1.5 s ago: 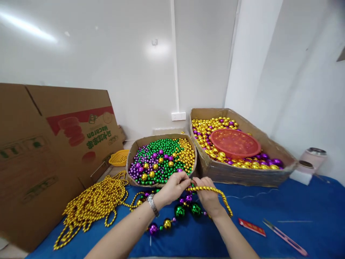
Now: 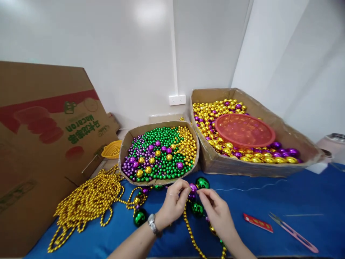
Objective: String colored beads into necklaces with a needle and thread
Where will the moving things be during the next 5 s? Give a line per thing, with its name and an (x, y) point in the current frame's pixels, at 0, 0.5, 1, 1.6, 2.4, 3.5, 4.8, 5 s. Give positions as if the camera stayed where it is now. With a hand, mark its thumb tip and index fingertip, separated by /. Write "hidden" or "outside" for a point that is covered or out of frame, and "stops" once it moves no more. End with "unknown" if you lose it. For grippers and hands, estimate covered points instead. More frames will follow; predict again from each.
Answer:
green, purple and gold bead necklace: (194, 207) (187, 196) (182, 196) (180, 195) (179, 195) (182, 194) (183, 197) (183, 197)
left hand: (190, 188)/(191, 194) (186, 177)/(187, 184) (181, 176)/(181, 179) (180, 179)/(180, 179) (175, 174)/(176, 181) (182, 171)/(185, 173) (179, 170)/(181, 175) (179, 171)/(181, 175)
right hand: (201, 193)/(197, 191) (196, 171)/(194, 174) (189, 172)/(188, 177) (183, 172)/(184, 175) (190, 172)/(191, 178) (192, 169)/(189, 172) (187, 176)/(184, 176) (186, 175)/(182, 177)

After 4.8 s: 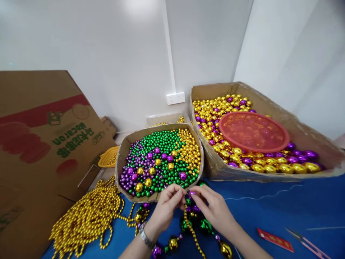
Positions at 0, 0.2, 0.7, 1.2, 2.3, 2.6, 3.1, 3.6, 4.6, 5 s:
green, purple and gold bead necklace: (190, 223) (189, 224) (187, 225) (189, 227) (208, 229) (222, 239) (243, 239) (239, 238) (240, 243) (238, 241)
pink thread snips: (309, 245) (309, 245) (309, 245) (309, 245) (309, 245) (309, 245) (309, 245) (305, 238) (244, 220) (266, 214)
left hand: (183, 189)/(185, 194) (183, 190)/(186, 194) (188, 195)/(190, 201) (180, 192)/(181, 198) (205, 193)/(212, 195) (228, 216)/(232, 203) (236, 217)/(249, 219) (233, 215)/(238, 201) (237, 227)/(244, 207) (234, 223)/(237, 199)
right hand: (192, 195)/(189, 193) (191, 193)/(187, 195) (187, 202)/(182, 197) (202, 197)/(201, 204) (211, 205)/(211, 215) (237, 190)/(233, 199) (266, 185)/(256, 187) (311, 239)/(297, 233) (244, 220)/(236, 219) (268, 216)/(258, 210)

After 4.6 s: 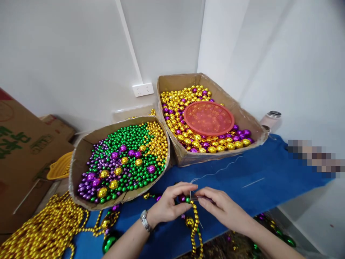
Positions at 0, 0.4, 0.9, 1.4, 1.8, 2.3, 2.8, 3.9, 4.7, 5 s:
green, purple and gold bead necklace: (193, 219) (192, 219) (191, 217) (192, 217) (191, 219) (192, 221) (167, 228) hidden hidden hidden
pink thread snips: (198, 198) (216, 187) (241, 193) stops
red lighter: (223, 202) (223, 202) (219, 200) (201, 192) (195, 192) (197, 192) (218, 200) hidden (227, 208) (227, 208)
left hand: (192, 206)/(197, 187) (190, 204)/(193, 182) (187, 200)/(185, 173) (191, 207)/(189, 175) (190, 207)/(189, 176) (191, 209)/(189, 177) (187, 179)/(179, 145) unknown
right hand: (198, 198)/(193, 199) (217, 188)/(212, 185) (220, 200)/(217, 195) (199, 190)/(200, 196) (193, 186)/(196, 194) (192, 191)/(196, 193) (216, 196)/(214, 193) unknown

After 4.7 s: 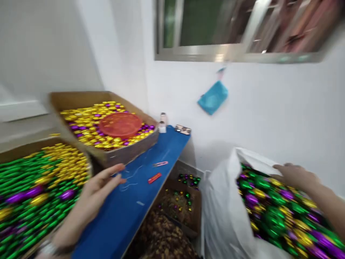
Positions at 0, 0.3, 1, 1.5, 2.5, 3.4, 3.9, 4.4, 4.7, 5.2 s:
thin white thread: hidden hidden hidden (129, 191) (124, 210) (114, 222) (110, 199) (108, 200) (110, 195) (110, 196)
left hand: (122, 174)/(123, 166) (104, 192)/(116, 184) (124, 239)/(131, 227) (59, 252)/(67, 242) (79, 227)/(86, 230) (83, 241)/(90, 241) (84, 238)/(90, 235) (86, 238)/(92, 240) (89, 238)/(92, 243) (85, 240)/(95, 234)
right hand: (270, 158)/(286, 169) (185, 155)/(182, 153) unknown

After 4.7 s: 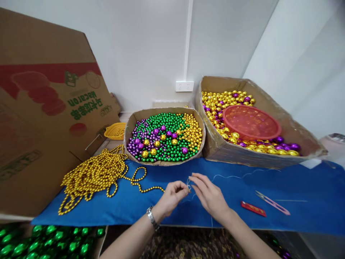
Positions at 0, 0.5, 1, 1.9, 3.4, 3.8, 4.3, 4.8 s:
short gold bead strand: hidden hidden hidden hidden hidden hidden (196, 184) (187, 209)
thin white thread: (215, 177) (214, 177) (216, 177) (209, 187) (221, 189) (212, 189) (220, 190) (220, 190)
left hand: (191, 190)/(189, 193) (189, 188)/(193, 190) (190, 185)/(188, 190) (183, 179)/(182, 183) (184, 194)/(184, 198) (190, 195)/(190, 198) (162, 189)/(160, 189) (154, 206)/(154, 209)
right hand: (195, 187)/(188, 182) (193, 189)/(188, 187) (204, 176)/(201, 177) (218, 203)/(217, 199) (246, 185)/(247, 190) (191, 198)/(186, 186) (234, 185)/(229, 179) (223, 205)/(221, 208)

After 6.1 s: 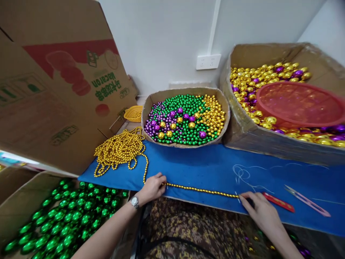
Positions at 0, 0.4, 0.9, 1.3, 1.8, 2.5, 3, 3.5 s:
pink thread snips: (309, 201) (309, 201) (309, 201) (308, 198) (306, 193) (221, 163) (195, 155) (202, 160)
short gold bead strand: (202, 190) (202, 168) (224, 168) (237, 161) (272, 164) stops
left hand: (163, 184)/(165, 185) (169, 164)/(171, 165) (168, 163)/(164, 166) (143, 148)/(142, 149) (154, 147)/(151, 146) (153, 152)/(153, 155) (151, 155)/(152, 158) (152, 155)/(151, 159)
right hand: (240, 195)/(240, 196) (236, 166)/(233, 168) (193, 168)/(194, 165) (257, 162)/(258, 157) (300, 196)/(299, 189) (223, 166)/(218, 162) (199, 158)/(198, 155) (205, 163)/(204, 157)

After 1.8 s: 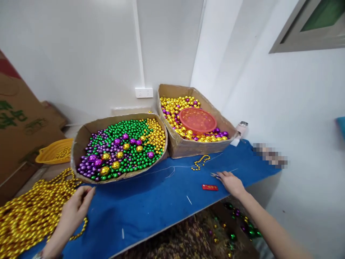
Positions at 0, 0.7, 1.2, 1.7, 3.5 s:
pink thread snips: (218, 176) (170, 178) (150, 180) (157, 182) hidden
long gold bead strand: (35, 212) (9, 231) (5, 234) (4, 236) outside
left hand: (97, 191)/(94, 192) (94, 200)/(95, 204) (91, 205)/(93, 210) (92, 206)/(92, 211) (158, 179)/(159, 179)
right hand: (219, 179)/(217, 174) (174, 180)/(170, 177) (154, 180)/(153, 178) (160, 183)/(158, 178) unknown

